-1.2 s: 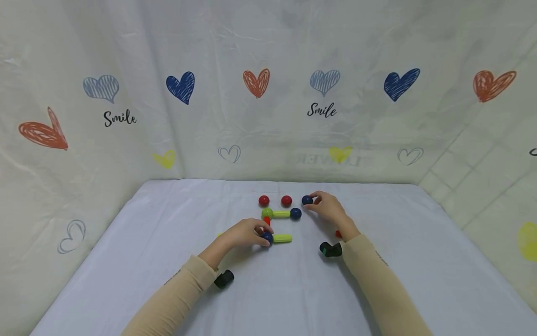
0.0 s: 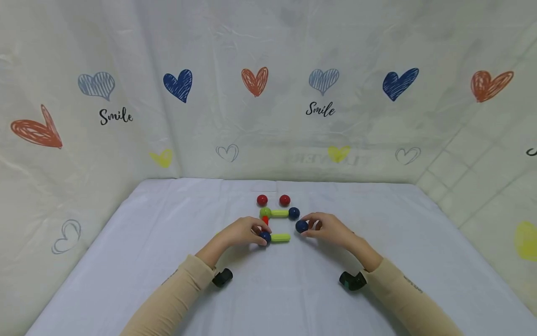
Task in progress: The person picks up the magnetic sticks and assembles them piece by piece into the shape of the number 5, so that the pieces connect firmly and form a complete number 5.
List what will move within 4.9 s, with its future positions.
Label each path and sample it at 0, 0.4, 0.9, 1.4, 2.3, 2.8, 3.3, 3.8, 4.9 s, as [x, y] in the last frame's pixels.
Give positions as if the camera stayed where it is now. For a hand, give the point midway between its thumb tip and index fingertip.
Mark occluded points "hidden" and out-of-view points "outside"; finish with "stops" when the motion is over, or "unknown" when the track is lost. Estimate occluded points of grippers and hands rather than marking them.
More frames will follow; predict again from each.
red magnetic stick: [344, 235] [344, 235] [344, 235] [344, 235] [344, 235] [343, 233] [343, 233] [344, 233] [311, 245]
right hand: [309, 229] [309, 234] [307, 237] [306, 237] [332, 225] [348, 234] [351, 236] [351, 237] [317, 246]

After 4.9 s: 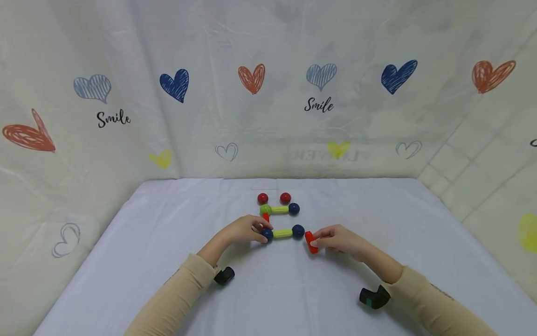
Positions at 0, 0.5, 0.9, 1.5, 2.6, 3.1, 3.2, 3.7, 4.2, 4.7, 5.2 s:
red magnetic stick: [311, 243] [307, 246] [304, 247] stops
left hand: [277, 236] [277, 236] [277, 236] [277, 236] [276, 235] [261, 222] [258, 218] [263, 197] [271, 199] [269, 201] [265, 202]
right hand: [318, 243] [313, 247] [311, 249] [311, 249] [306, 235] stops

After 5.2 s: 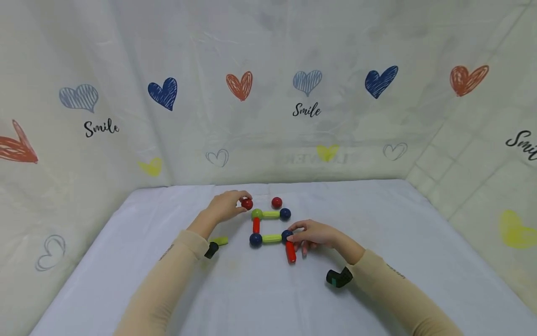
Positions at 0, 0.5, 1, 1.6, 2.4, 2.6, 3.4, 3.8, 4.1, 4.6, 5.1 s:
red magnetic ball: [247, 203] [252, 221] [263, 243] [279, 266] [294, 266] stops
left hand: [256, 206] [262, 225] [271, 246] [287, 269] [302, 271] [302, 271] [294, 260] [264, 247] [240, 239] [225, 239] [220, 245]
right hand: [296, 237] [295, 236] [295, 237] [295, 237] [295, 237] [295, 236] [295, 236] [295, 235] [296, 235] [296, 252] [298, 265]

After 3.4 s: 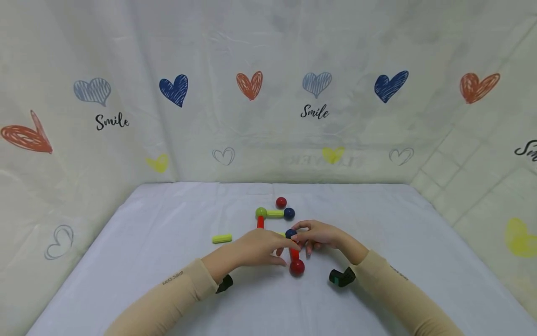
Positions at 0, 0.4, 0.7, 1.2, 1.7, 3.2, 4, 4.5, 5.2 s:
lime green magnetic stick: [222, 239] [222, 239] [222, 239] [222, 239] [222, 238] [262, 263] [279, 270] [279, 269] [281, 262]
left hand: [299, 260] [270, 246] [245, 237] [230, 236] [225, 242] [265, 268] [282, 276] [282, 276] [271, 222]
right hand: [299, 237] [300, 236] [301, 236] [301, 252] [303, 265] stops

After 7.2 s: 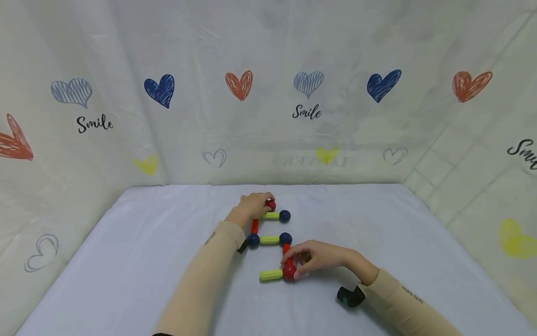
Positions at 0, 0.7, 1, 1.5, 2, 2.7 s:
red magnetic ball: [270, 204] [243, 200] [235, 211] [241, 242] [248, 262] [250, 264]
left hand: [279, 205] [253, 201] [245, 213] [250, 243] [257, 264] [260, 268]
right hand: [296, 271] [296, 265] [294, 261] stops

